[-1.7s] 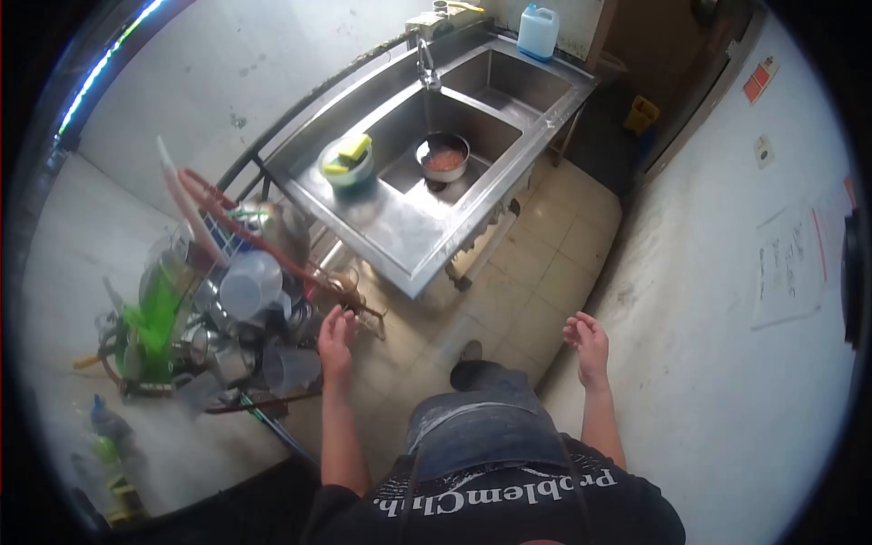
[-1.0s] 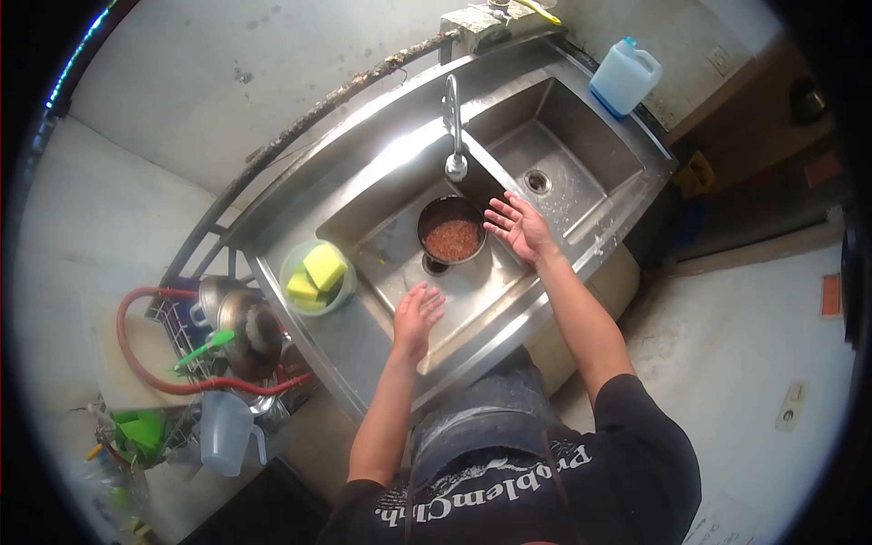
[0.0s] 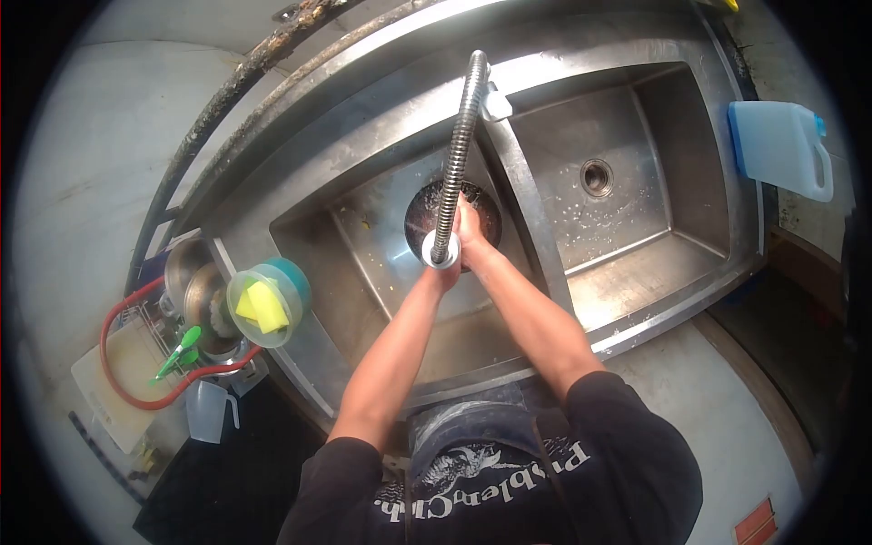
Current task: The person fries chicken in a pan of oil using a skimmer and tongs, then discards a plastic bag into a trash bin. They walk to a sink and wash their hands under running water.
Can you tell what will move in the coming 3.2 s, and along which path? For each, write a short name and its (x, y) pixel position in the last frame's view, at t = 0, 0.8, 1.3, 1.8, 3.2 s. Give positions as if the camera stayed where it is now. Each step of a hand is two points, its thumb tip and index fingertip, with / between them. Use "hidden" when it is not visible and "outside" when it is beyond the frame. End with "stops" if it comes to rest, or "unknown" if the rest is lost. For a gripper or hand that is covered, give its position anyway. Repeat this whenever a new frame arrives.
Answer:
left hand: (439, 200)/(456, 184) (432, 201)/(441, 204) (420, 207)/(437, 206) (443, 203)/(450, 200) (427, 196)/(443, 190)
right hand: (444, 201)/(441, 187) (422, 243)/(412, 220) (433, 241)/(416, 209) (439, 239)/(419, 205) (449, 245)/(432, 216)

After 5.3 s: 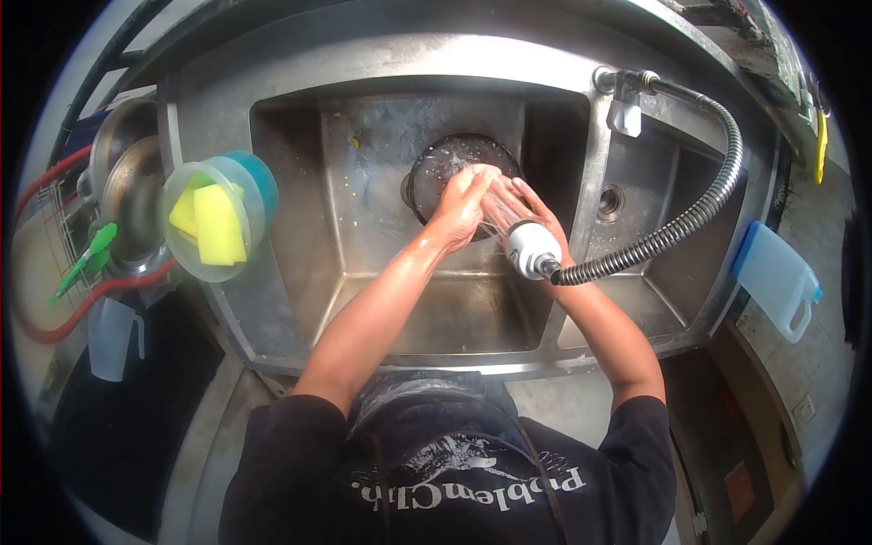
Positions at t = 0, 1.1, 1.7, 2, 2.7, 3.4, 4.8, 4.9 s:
left hand: (486, 167)/(502, 176) (483, 159)/(480, 154) (498, 164)/(488, 150) (486, 163)/(481, 150) (480, 156)/(481, 134) (492, 221)/(503, 166) (462, 221)/(477, 197) (464, 220)/(477, 196)
right hand: (512, 223)/(496, 190) (489, 195)/(468, 162) (499, 175)/(472, 158) (480, 196)/(459, 159) (471, 133)/(471, 127) (480, 156)/(476, 156) (492, 175)/(484, 174) (493, 172)/(484, 172)

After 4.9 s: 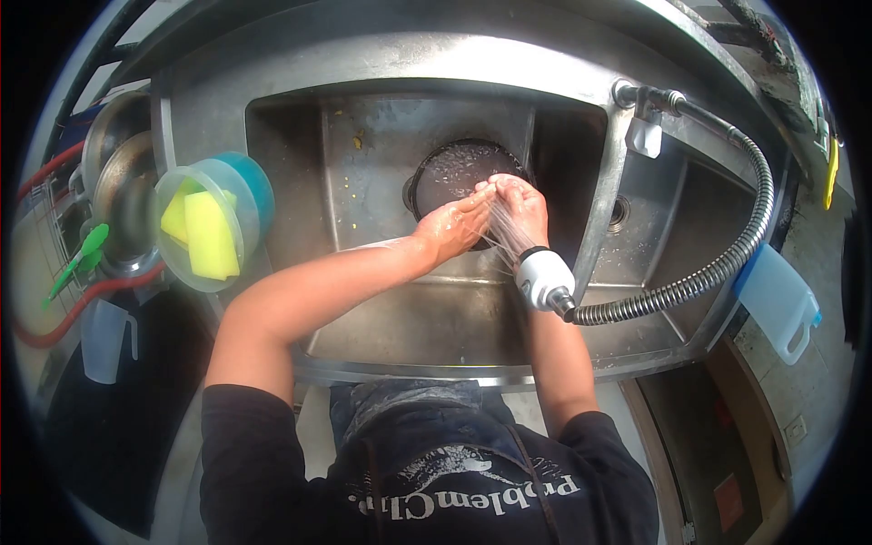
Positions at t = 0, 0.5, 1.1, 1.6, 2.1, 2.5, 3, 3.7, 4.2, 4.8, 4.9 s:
left hand: (468, 231)/(483, 206) (472, 235)/(487, 205) (472, 239)/(484, 212) (470, 244)/(477, 212) (478, 232)/(481, 197) (482, 218)/(490, 180) (470, 155)/(494, 164) (481, 166)/(503, 161) (480, 161)/(521, 177) (491, 155)/(498, 170) (500, 179)/(510, 189)
right hand: (501, 183)/(492, 183) (495, 194)/(492, 189) (494, 188)/(490, 191) (487, 169)/(477, 180) (496, 167)/(479, 178) (483, 169)/(471, 162) (475, 209)/(475, 176) (489, 201)/(486, 168) (490, 118)/(468, 107) (435, 109)/(434, 105) (425, 101)/(426, 100)

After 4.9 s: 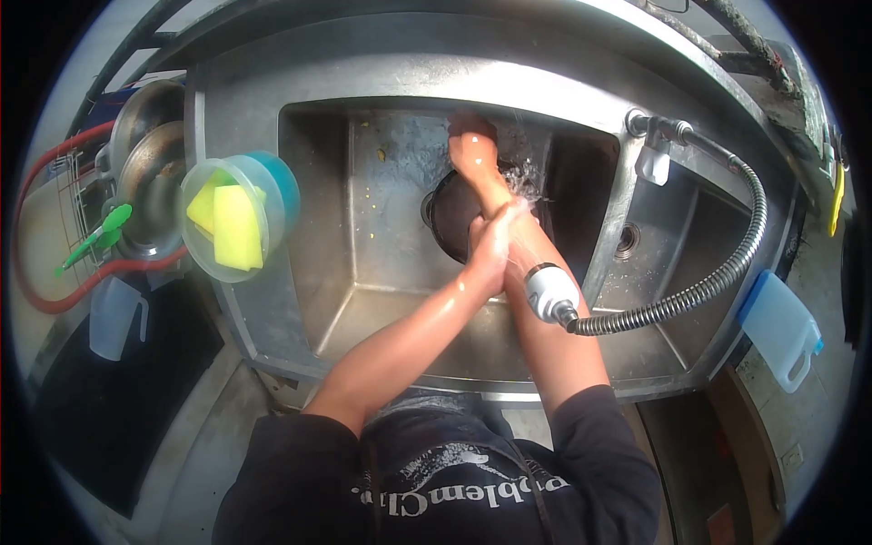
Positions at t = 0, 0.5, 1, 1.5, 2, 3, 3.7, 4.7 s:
left hand: (516, 199)/(524, 210) (500, 148)/(516, 170) (547, 168)/(554, 180) (508, 237)/(508, 218) (476, 262)/(488, 232) (495, 181)/(508, 188) (499, 176)/(516, 188) (469, 235)/(543, 256)
right hand: (450, 121)/(450, 120) (505, 141)/(488, 136) (467, 270)/(457, 244) (492, 207)/(488, 203) (507, 196)/(490, 209) (526, 183)/(501, 193) (493, 225)/(498, 199) (485, 125)/(491, 118)

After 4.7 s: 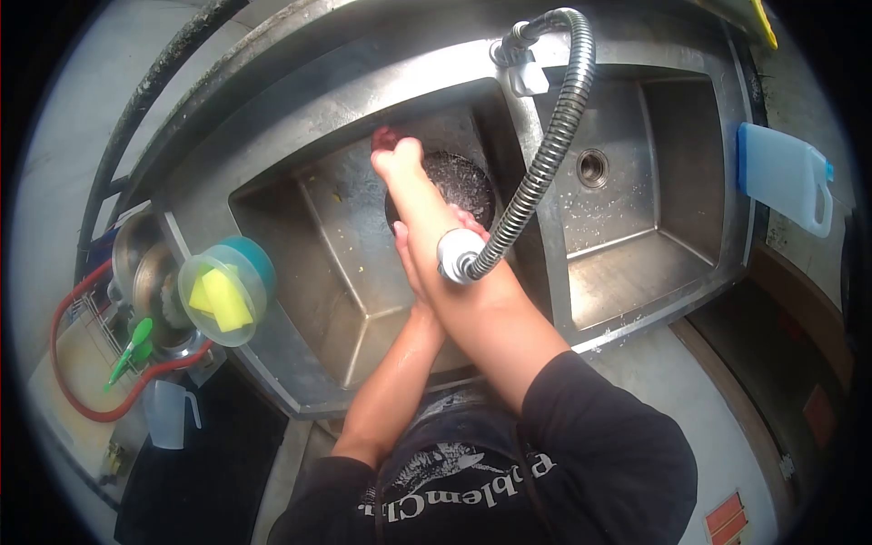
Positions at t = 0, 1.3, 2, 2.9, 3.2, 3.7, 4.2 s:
left hand: (391, 229)/(464, 216) (449, 209)/(452, 197) (449, 258)/(476, 223) (449, 214)/(456, 212) (430, 201)/(442, 192) (406, 216)/(412, 228) (417, 242)/(432, 259)
right hand: (394, 131)/(396, 123) (433, 197)/(436, 197) (441, 180)/(418, 189) (464, 180)/(447, 196) (450, 206)/(452, 206) (441, 213)/(443, 210) (459, 215)/(444, 236)

